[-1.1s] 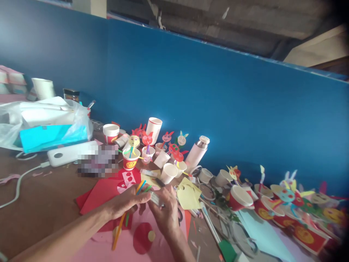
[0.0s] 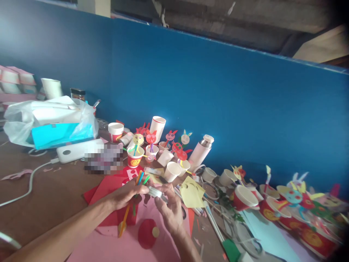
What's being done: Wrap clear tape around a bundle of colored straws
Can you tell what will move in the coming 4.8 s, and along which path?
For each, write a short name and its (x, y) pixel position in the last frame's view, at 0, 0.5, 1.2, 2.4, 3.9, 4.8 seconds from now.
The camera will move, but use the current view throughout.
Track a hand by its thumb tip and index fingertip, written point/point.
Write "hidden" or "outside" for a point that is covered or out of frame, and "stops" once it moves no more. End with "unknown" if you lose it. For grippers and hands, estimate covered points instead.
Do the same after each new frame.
left hand: (152, 189)/(151, 191) (151, 194)/(152, 185) (155, 201)/(153, 193) (154, 197)/(152, 193) (155, 198)/(152, 195) (155, 191)/(154, 186)
right hand: (157, 197)/(153, 193) (155, 198)/(154, 189) (157, 201)/(155, 203) (155, 201)/(155, 201) (158, 200)/(158, 202) (158, 199)/(155, 199)

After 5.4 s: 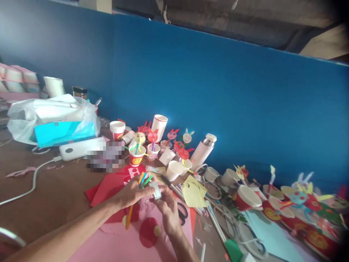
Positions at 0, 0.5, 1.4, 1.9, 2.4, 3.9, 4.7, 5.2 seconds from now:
bundle of colored straws: (137, 196) (137, 198) (133, 202) stops
left hand: (156, 189)/(154, 185) (157, 190)/(156, 190) (151, 191)/(152, 190) (153, 190)/(154, 193) (151, 194)/(148, 195) (150, 193)/(154, 197) stops
right hand: (156, 200)/(156, 195) (160, 194)/(157, 188) (159, 196)/(157, 186) (161, 195)/(159, 188) (157, 197)/(154, 192) (159, 195)/(158, 192) (162, 193)/(161, 189) (159, 194)/(158, 190)

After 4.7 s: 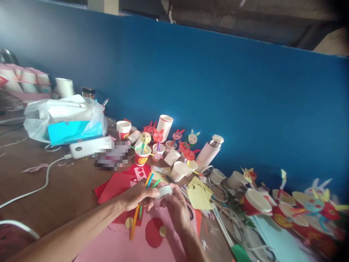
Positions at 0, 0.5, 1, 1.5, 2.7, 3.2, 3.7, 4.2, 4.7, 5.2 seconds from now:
roll of clear tape: (165, 191) (163, 192) (164, 191) (165, 191) (164, 190) (164, 191) (163, 190) (165, 191) (164, 192) (163, 199)
left hand: (159, 193)/(163, 197) (158, 192)/(161, 197) (163, 191)/(163, 196) (160, 194)/(163, 199) (163, 191)/(161, 195) (159, 194)/(164, 194) (162, 192)/(162, 195) (161, 192)/(164, 196) (161, 193)/(161, 197) (159, 200)/(158, 201)
right hand: (168, 194)/(167, 189) (165, 195)/(164, 190) (166, 194)/(165, 186) (170, 192)/(169, 188) (167, 193)/(165, 185) (169, 192)/(168, 188) (166, 194)/(165, 183) (168, 192)/(167, 188) (168, 193)/(167, 188) (168, 203)/(165, 197)

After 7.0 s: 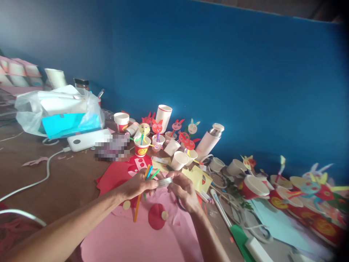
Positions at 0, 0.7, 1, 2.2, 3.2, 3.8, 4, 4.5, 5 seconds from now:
left hand: (160, 184)/(163, 184) (166, 184)/(169, 177) (166, 185)/(168, 181) (164, 180)/(164, 174) (165, 186)/(167, 183) (164, 183)/(166, 181) (165, 184)/(164, 179) (166, 184)/(164, 183) (163, 183)/(162, 182)
right hand: (170, 184)/(168, 179) (172, 179)/(171, 180) (171, 182)/(168, 182) (169, 185)/(166, 185) (169, 186)/(166, 190) (170, 185)/(164, 189) (168, 185)/(164, 185) stops

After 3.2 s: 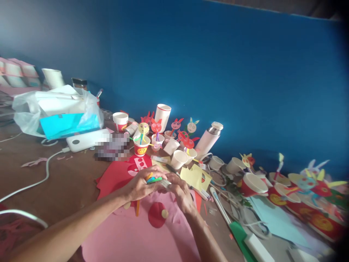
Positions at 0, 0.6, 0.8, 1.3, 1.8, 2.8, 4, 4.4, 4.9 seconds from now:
left hand: (165, 184)/(167, 182) (164, 182)/(165, 180) (164, 183)/(164, 178) (166, 183)/(163, 182) (163, 182)/(162, 181) (164, 182)/(161, 181) (159, 178)/(158, 175) stops

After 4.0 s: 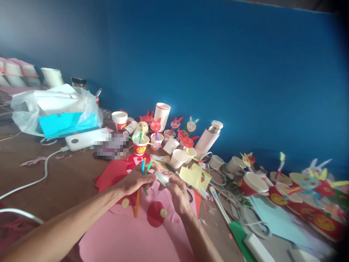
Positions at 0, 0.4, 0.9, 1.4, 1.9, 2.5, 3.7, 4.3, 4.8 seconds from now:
left hand: (157, 177)/(156, 174) (157, 180)/(157, 178) (158, 179)/(158, 176) (159, 181)/(159, 178) (158, 174)/(159, 173) (152, 185)/(156, 181) (155, 181)/(153, 184) stops
right hand: (167, 184)/(161, 181) (166, 185)/(165, 189) (167, 184)/(165, 187) (163, 187)/(164, 189) (163, 182)/(162, 175) (160, 185)/(158, 182) stops

